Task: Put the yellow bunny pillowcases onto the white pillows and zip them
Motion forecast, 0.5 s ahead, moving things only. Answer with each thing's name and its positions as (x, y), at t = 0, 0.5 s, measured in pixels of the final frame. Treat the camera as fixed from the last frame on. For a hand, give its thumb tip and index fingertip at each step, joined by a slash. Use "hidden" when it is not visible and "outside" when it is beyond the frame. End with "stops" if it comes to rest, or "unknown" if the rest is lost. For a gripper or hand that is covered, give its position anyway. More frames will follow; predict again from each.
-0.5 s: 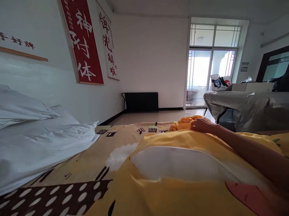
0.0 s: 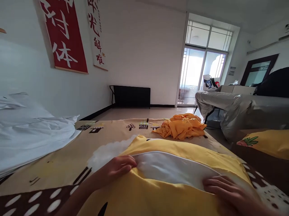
white pillow in a yellow bunny pillowcase: (172, 177) (176, 172)
left hand: (135, 166)/(138, 167) (128, 144)/(116, 150)

